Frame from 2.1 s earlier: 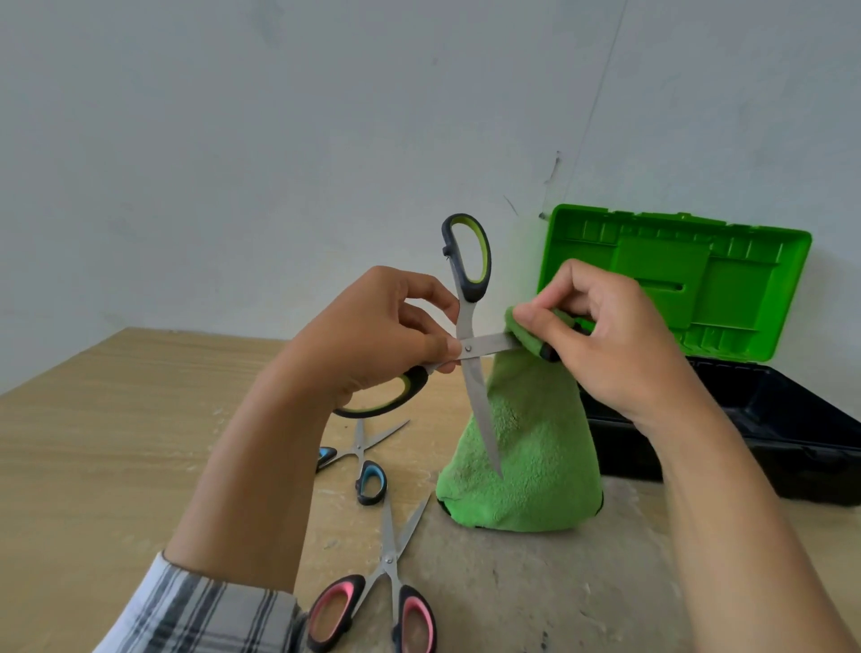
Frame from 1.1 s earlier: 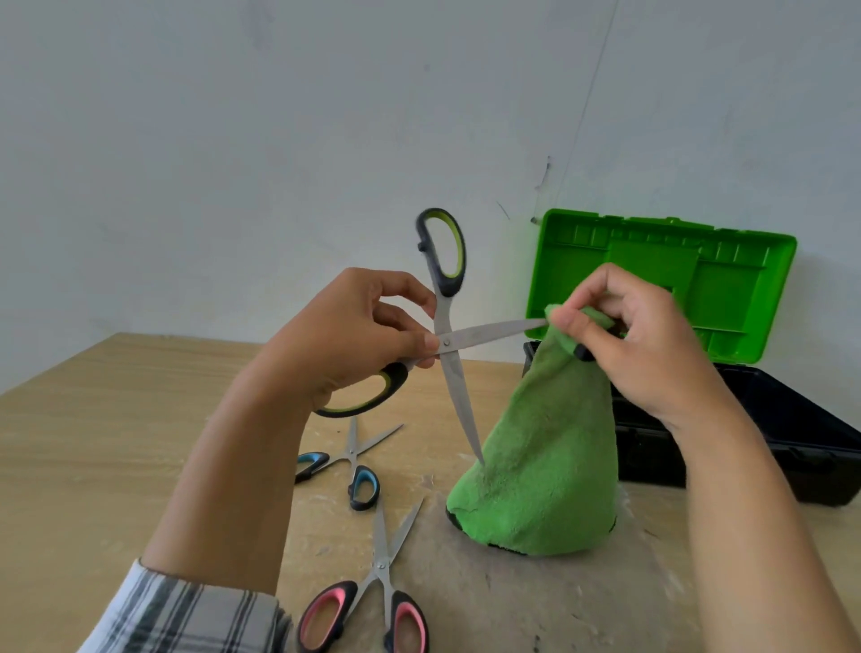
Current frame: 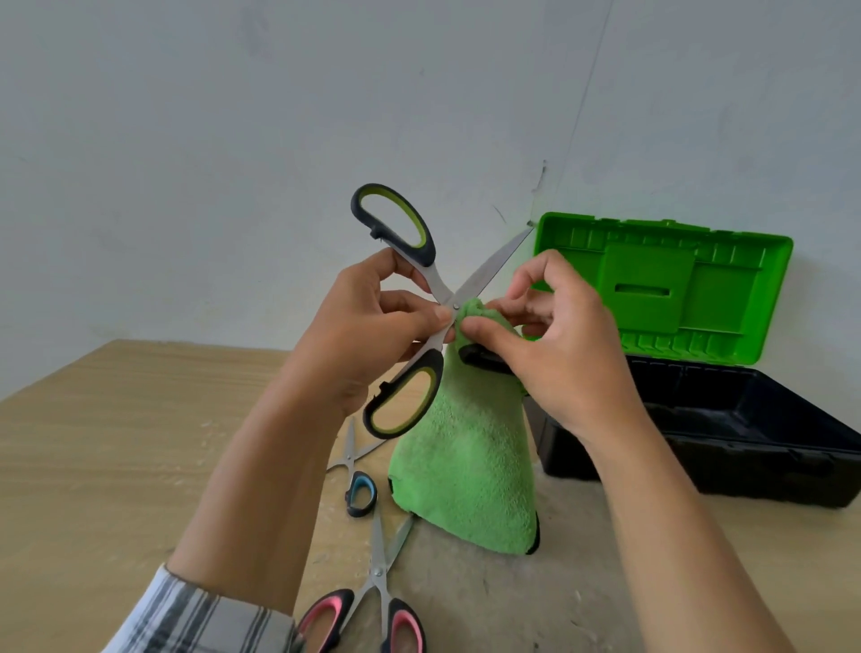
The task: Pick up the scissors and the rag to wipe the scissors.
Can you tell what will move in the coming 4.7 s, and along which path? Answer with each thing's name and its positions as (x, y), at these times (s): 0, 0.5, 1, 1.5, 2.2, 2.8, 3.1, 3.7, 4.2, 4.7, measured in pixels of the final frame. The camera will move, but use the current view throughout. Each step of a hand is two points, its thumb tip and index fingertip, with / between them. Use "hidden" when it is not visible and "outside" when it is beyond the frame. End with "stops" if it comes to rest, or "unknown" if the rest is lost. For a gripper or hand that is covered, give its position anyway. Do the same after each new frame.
black and lime-green handled scissors: (453, 306) (466, 304) (460, 299) (376, 270) (445, 292) (466, 385) (463, 372) (444, 335) (458, 316) (462, 317)
green rag with black trim: (471, 444) (476, 446) (479, 452) (505, 459) (476, 454) (518, 486) (531, 464) (506, 445) (462, 435) (460, 444)
left hand: (445, 310)/(435, 288) (457, 308)/(442, 284) (451, 303)/(440, 279) (373, 271)/(360, 251) (440, 296)/(425, 272) (488, 379)/(460, 373) (481, 373)/(468, 370) (449, 329)/(437, 346) (460, 314)/(450, 331) (466, 312)/(452, 332)
right hand: (459, 322)/(510, 305) (477, 313)/(538, 293) (471, 311)/(539, 287) (521, 337)/(571, 306) (478, 337)/(498, 324) (510, 397)/(518, 376) (512, 361)/(524, 342) (530, 314)/(551, 311) (451, 347)/(476, 331) (511, 296)/(525, 297)

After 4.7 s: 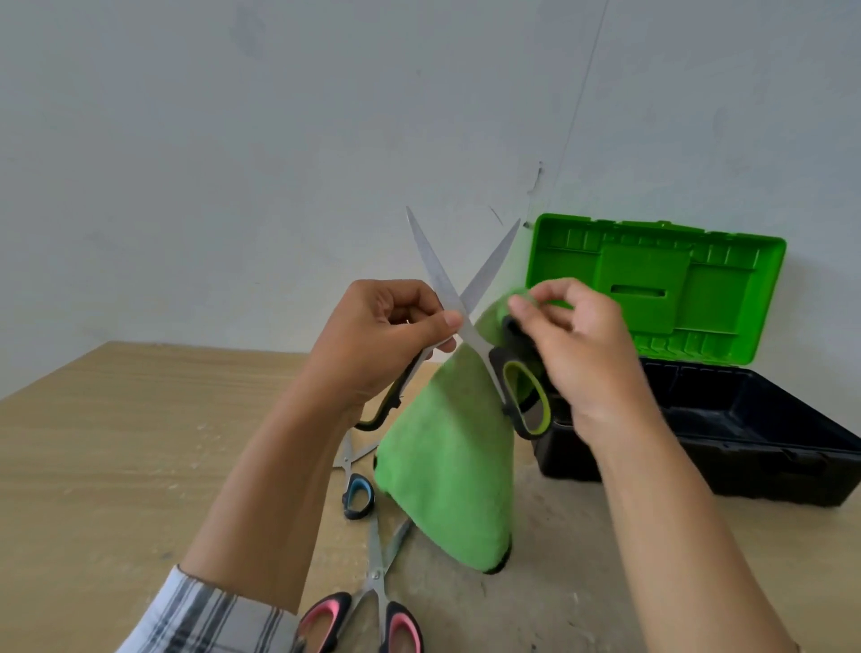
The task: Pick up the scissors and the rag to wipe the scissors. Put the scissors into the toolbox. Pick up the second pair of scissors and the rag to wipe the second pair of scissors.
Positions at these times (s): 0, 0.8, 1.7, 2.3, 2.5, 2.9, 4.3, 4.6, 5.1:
black and lime-green handled scissors: (459, 318) (469, 338) (437, 299) (526, 342) (577, 357) (642, 397) (610, 426) hidden hidden
green rag with black trim: (457, 444) (444, 416) (547, 419) (567, 512) (575, 531) (579, 533) (569, 533) (538, 518) (490, 493)
left hand: (462, 313)/(449, 333) (476, 337)/(460, 355) (438, 300)/(426, 313) (531, 340)/(539, 334) (595, 351)/(597, 345) (631, 402)/(632, 390) (494, 407)/(498, 404) (370, 444)/(359, 437) (323, 456)/(325, 454)
right hand: (508, 297)/(521, 298) (503, 291)/(561, 289) (555, 301)/(578, 279) (613, 447)/(610, 417) (632, 507)/(628, 484) (648, 536)/(631, 496) (627, 530)/(622, 502) (553, 432)/(566, 428) (450, 375)/(464, 377)

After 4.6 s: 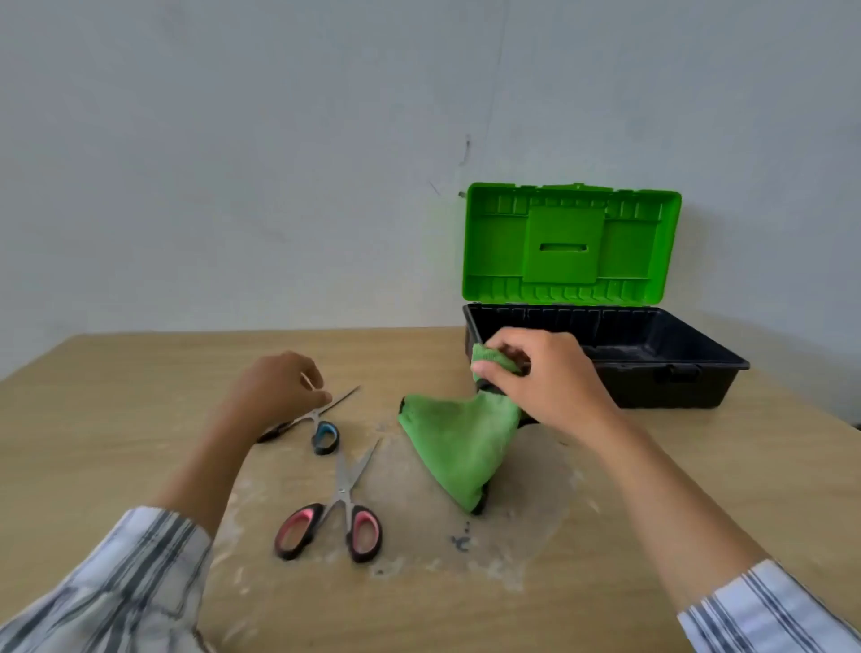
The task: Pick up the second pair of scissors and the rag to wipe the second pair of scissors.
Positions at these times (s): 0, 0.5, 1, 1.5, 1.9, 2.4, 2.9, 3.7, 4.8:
green rag with black trim: (464, 431) (429, 419) (435, 415) (426, 370) (413, 328) (378, 350) (412, 336) (417, 360) (441, 366)
black and blue handled scissors: (315, 415) (310, 414) (303, 350) (375, 294) (375, 291) (393, 294) (394, 287) (372, 256) (380, 263)
left hand: (330, 396)/(320, 391) (292, 413)/(294, 412) (301, 356)/(303, 352) (377, 293)/(375, 304) (380, 286)/(375, 301) (400, 291)/(393, 304) (399, 287)/(386, 289) (367, 254)/(364, 248) (376, 260)/(375, 255)
right hand: (472, 363)/(484, 361) (389, 328)/(403, 330) (406, 329)/(417, 333) (439, 271)/(433, 288) (457, 260)/(436, 260) (425, 269)/(425, 266) (445, 263)/(446, 266) (443, 270)/(447, 272) (409, 280)/(415, 276)

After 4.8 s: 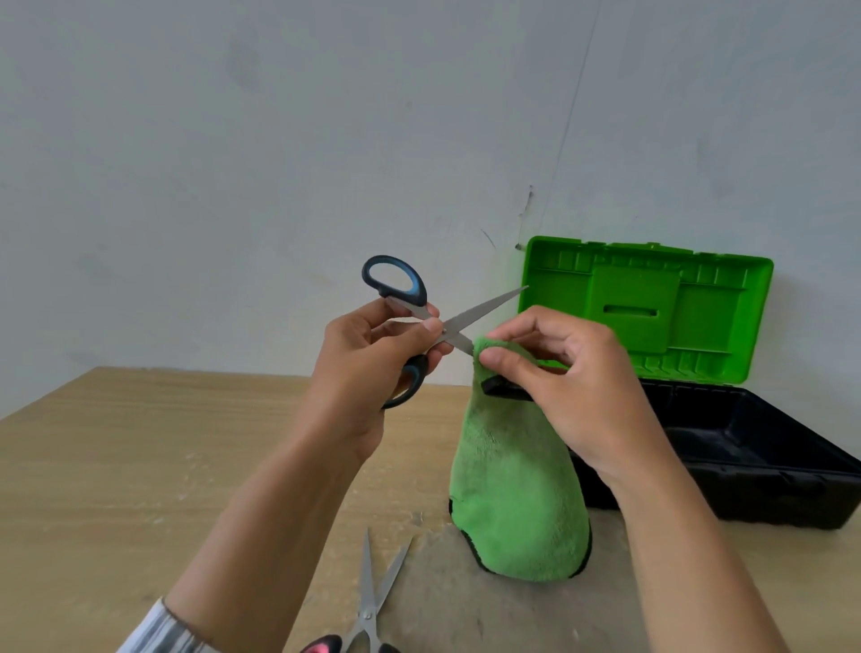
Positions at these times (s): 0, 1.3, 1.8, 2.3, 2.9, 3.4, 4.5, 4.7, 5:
green rag with black trim: (514, 471) (517, 455) (470, 482) (479, 481) (498, 501) (524, 469) (507, 495) (510, 499) (534, 486)
black and blue handled scissors: (443, 329) (439, 327) (451, 326) (464, 323) (437, 315) (410, 337) (438, 366) (441, 368) (422, 359)
left hand: (438, 324)/(436, 318) (430, 327)/(431, 320) (448, 335)/(447, 330) (459, 333)/(456, 323) (433, 319)/(431, 311) (398, 339)/(402, 335) (426, 360)/(439, 349) (426, 362)/(438, 349) (414, 357)/(423, 341)
right hand: (477, 352)/(486, 348) (501, 320)/(513, 322) (458, 336)/(481, 351) (472, 331)/(494, 349) (491, 361)/(512, 369) (558, 327)/(564, 338) (488, 357)/(503, 363) (503, 357)/(513, 363) (561, 343)/(568, 350)

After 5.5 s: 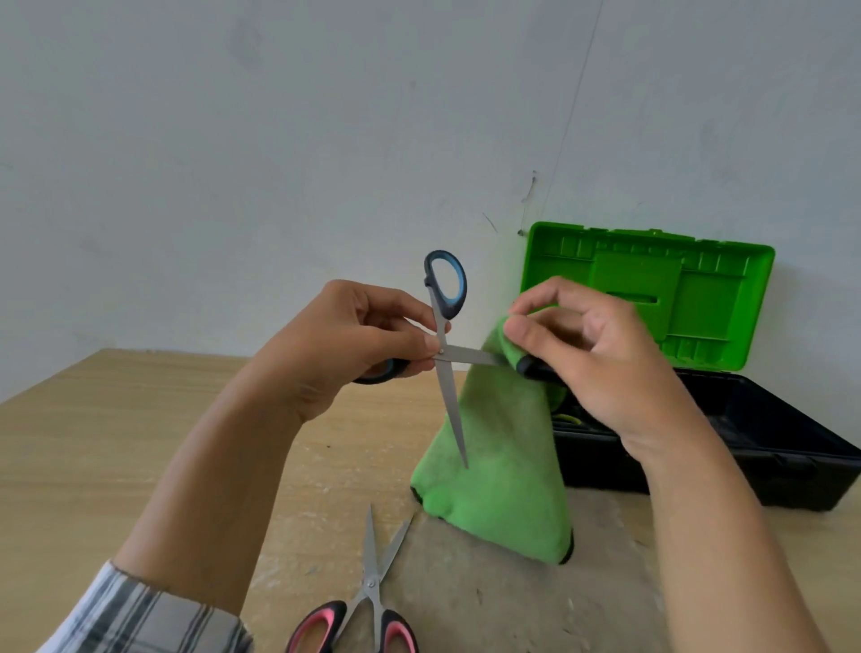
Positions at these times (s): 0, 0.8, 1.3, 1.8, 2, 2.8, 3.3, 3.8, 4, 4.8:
green rag with black trim: (502, 451) (504, 456) (545, 434) (496, 463) (503, 464) (531, 473) (535, 434) (518, 453) (457, 450) (448, 449)
black and blue handled scissors: (441, 353) (446, 343) (433, 346) (446, 351) (453, 350) (451, 343) (447, 337) (428, 318) (442, 330) (429, 311)
left hand: (430, 351)/(439, 340) (435, 337)/(439, 322) (426, 342)/(423, 332) (437, 343)/(437, 332) (444, 342)/(446, 333) (434, 335)/(443, 321) (428, 330)/(436, 321) (409, 316)/(414, 306) (421, 323)/(428, 309) (411, 311)/(418, 294)
right hand: (502, 322)/(505, 327) (481, 333)/(500, 341) (562, 296)/(571, 306) (448, 357)/(463, 352) (450, 339)/(471, 343) (525, 344)/(538, 346) (499, 302)/(510, 301) (533, 315)/(530, 311) (466, 316)/(459, 308) (450, 313)/(442, 297)

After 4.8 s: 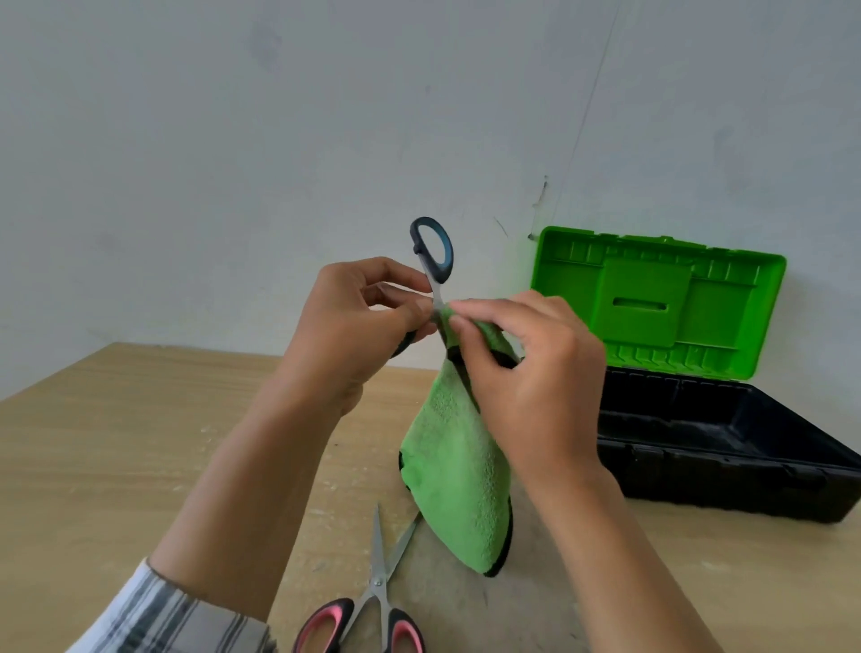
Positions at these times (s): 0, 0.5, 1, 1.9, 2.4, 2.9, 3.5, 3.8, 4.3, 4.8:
green rag with black trim: (457, 451) (476, 457) (520, 437) (520, 501) (539, 466) (527, 440) (550, 469) (594, 423) (524, 486) (516, 487)
black and blue handled scissors: (440, 312) (437, 314) (448, 334) (458, 317) (445, 335) (455, 365) (456, 365) (459, 370) (467, 383) (466, 378)
left hand: (423, 312)/(429, 296) (414, 310)/(423, 296) (433, 324)/(442, 315) (477, 330)/(478, 315) (448, 331)/(449, 343) (462, 359)/(460, 375) (447, 366)/(448, 371) (456, 371)/(452, 371) (461, 383)/(455, 381) (450, 387)/(457, 373)
right hand: (462, 316)/(454, 299) (509, 313)/(501, 303) (567, 311)/(561, 304) (526, 349)/(515, 357) (585, 309)/(584, 313) (514, 335)/(519, 338) (536, 340)/(545, 345) (584, 300)/(591, 299) (472, 365)/(475, 370) (459, 363)/(480, 367)

